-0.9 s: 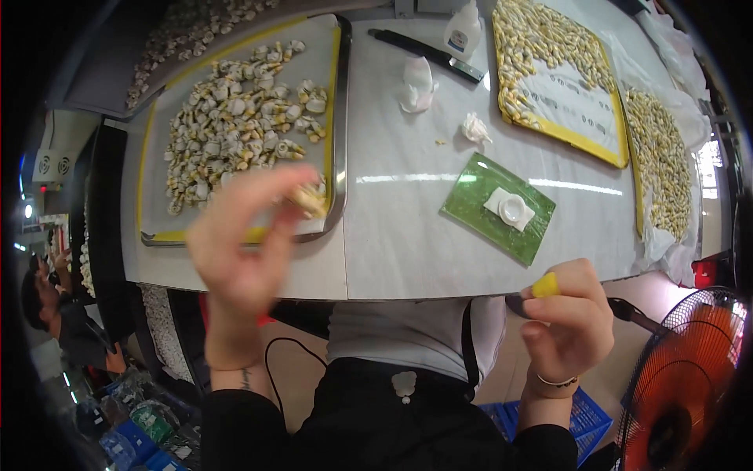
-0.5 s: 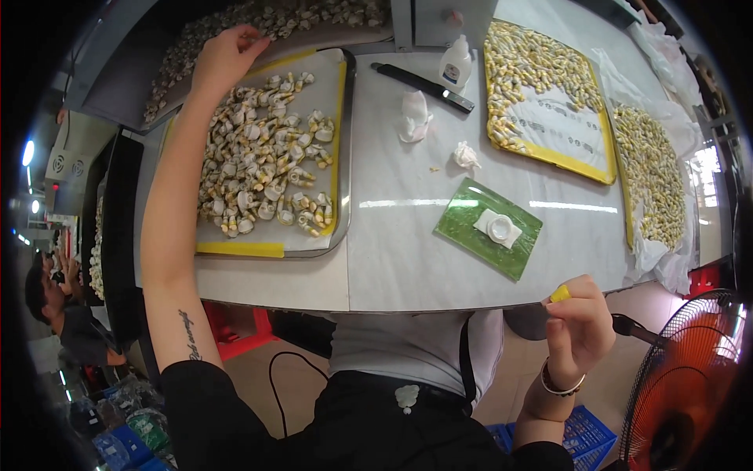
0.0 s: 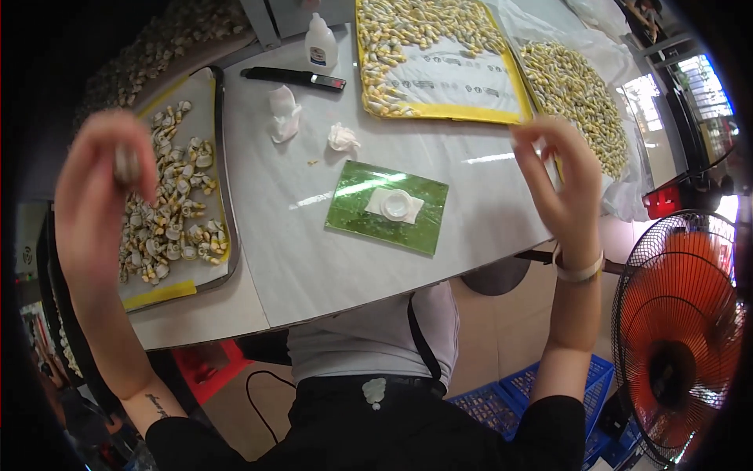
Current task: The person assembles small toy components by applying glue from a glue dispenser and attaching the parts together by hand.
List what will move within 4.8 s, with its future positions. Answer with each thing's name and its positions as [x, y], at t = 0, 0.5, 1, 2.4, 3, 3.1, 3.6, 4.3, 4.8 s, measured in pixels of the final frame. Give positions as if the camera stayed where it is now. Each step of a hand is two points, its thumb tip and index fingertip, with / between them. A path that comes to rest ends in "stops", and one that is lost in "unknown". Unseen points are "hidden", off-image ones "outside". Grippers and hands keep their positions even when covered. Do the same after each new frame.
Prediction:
white and gold toy torso: [125, 166] [380, 346] [385, 357] [408, 358] [417, 354] [418, 356] [426, 346] [400, 344] [381, 349]
small gold and cream toy limb: hidden hidden [413, 214] [411, 344] [423, 340] [425, 342] [438, 339] [412, 328] [391, 339]
left hand: [102, 166]/[138, 155] [368, 345]/[407, 349] [366, 369]/[411, 347] [390, 328]/[417, 354] [401, 329]/[422, 351] [403, 330]/[423, 351] [415, 341]/[446, 326] [377, 324]/[434, 334] [355, 331]/[414, 341]
right hand: [519, 141]/[518, 130] [459, 84]/[444, 80] [449, 209]/[431, 199] [423, 341]/[421, 331] [429, 335]/[431, 326] [431, 337]/[431, 328] [436, 348]/[455, 335] [578, 141]/[576, 129] [579, 146]/[577, 140]

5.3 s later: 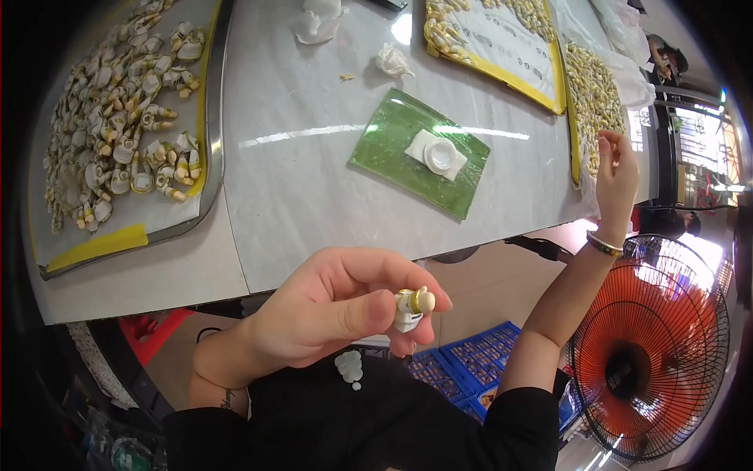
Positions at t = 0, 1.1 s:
white and gold toy torso: [406, 312] [96, 369]
small gold and cream toy limb: [422, 300] [58, 369]
left hand: [389, 295]/[432, 298] [93, 339]/[101, 395]
right hand: [603, 140]/[603, 135] [640, 54]/[659, 57]

